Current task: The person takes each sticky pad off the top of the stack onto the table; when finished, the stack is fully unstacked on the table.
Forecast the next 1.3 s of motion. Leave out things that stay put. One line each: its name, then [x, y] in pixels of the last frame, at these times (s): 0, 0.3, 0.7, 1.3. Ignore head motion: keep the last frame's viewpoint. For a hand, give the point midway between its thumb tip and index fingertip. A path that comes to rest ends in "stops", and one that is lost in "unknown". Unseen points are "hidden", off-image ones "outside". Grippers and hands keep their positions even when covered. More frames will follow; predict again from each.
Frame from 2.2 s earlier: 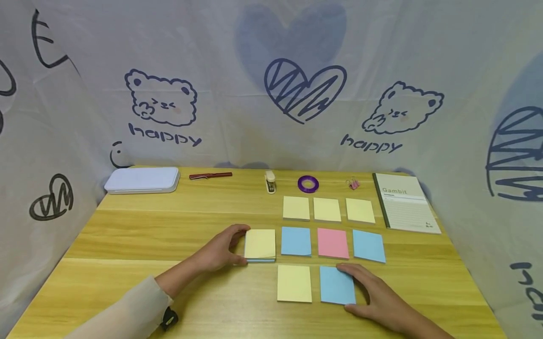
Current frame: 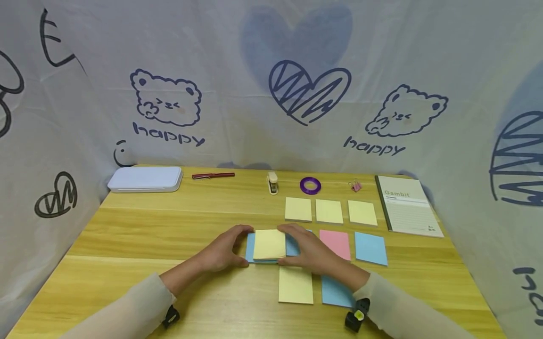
yellow-topped bunch of sticky pads: [270, 244] [288, 248] [332, 260] hidden
right hand: [276, 240] [294, 243] [334, 256] unknown

